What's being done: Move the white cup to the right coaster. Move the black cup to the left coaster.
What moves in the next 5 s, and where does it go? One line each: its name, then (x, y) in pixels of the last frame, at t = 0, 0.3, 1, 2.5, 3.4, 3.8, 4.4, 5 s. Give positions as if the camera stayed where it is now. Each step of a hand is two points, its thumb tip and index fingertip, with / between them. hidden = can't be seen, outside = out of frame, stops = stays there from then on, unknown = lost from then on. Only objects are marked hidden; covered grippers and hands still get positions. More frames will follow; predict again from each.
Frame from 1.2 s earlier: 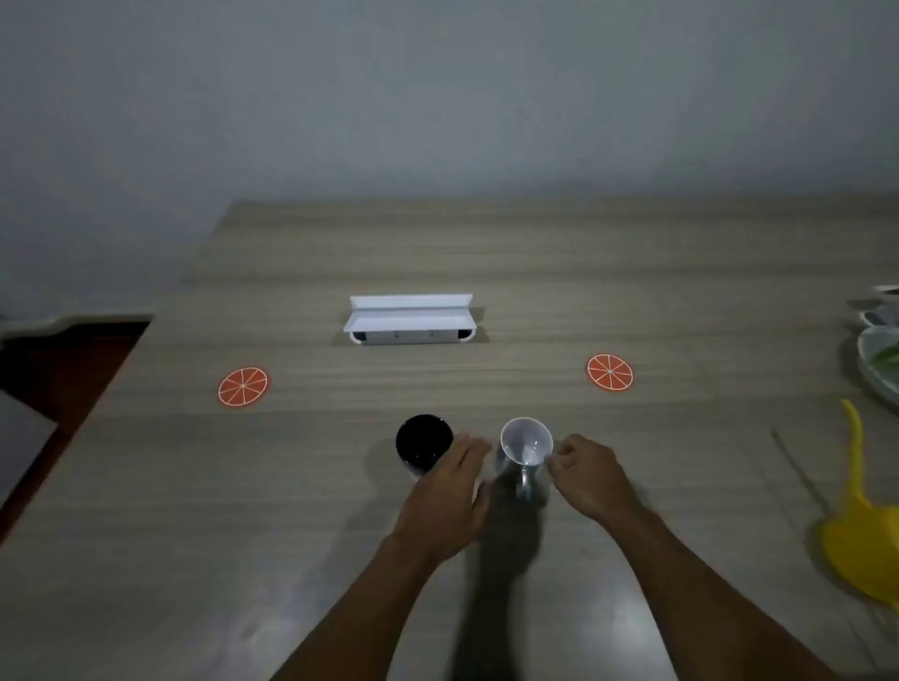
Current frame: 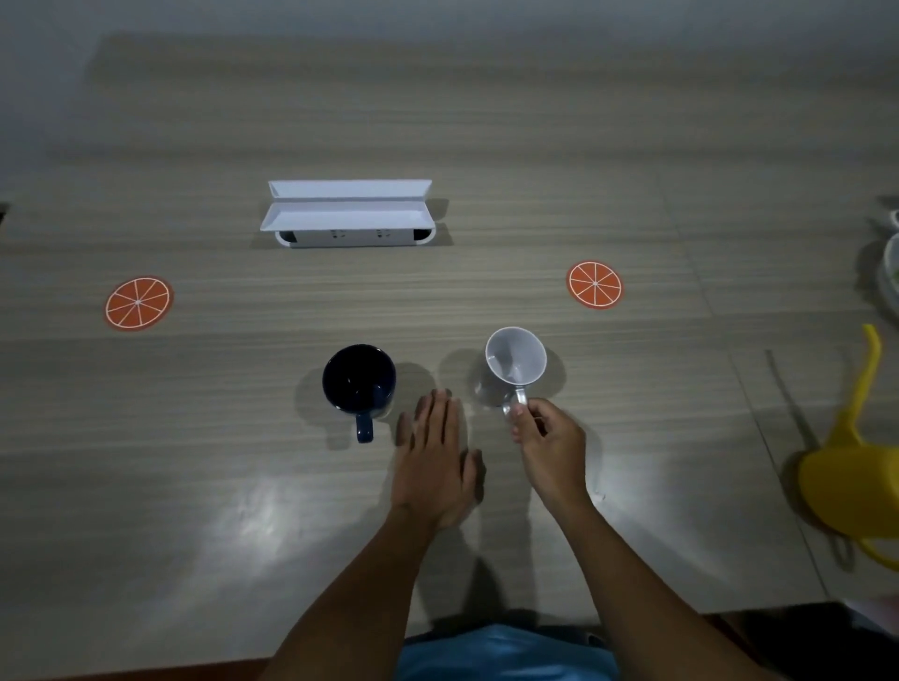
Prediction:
white cup: (514, 365) (574, 302) (616, 263) (615, 272) stops
black cup: (360, 383) (360, 383) (360, 383) (360, 383) (335, 374) (209, 343) (93, 276) (92, 267)
left hand: (473, 449)/(450, 399) (502, 386)/(479, 342) (502, 385)/(479, 341) (388, 487)/(367, 451) (314, 406)/(331, 413) (192, 378)/(205, 378) (82, 306)/(91, 309) (83, 304)/(80, 309)
right hand: (517, 406)/(510, 422) (573, 339)/(563, 351) (616, 290)/(607, 298) (436, 484)/(466, 425) (395, 478)/(417, 419) (345, 455)/(377, 401) (227, 429)/(259, 369) (228, 434)/(261, 374)

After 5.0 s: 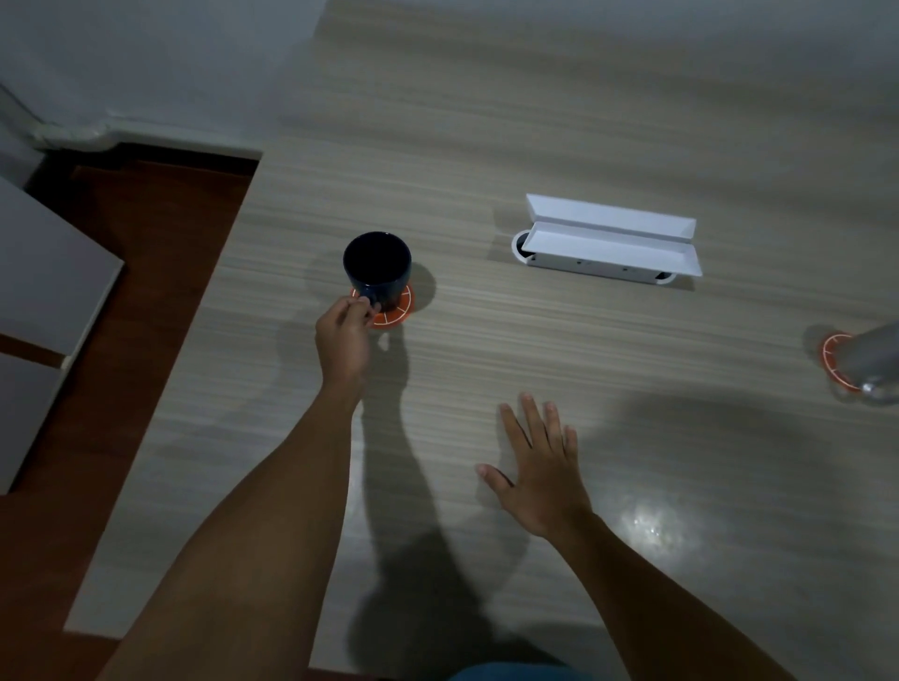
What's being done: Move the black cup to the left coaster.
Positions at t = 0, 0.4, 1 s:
left hand: (365, 306)/(373, 315) (366, 312)/(376, 320) (378, 311)/(393, 315)

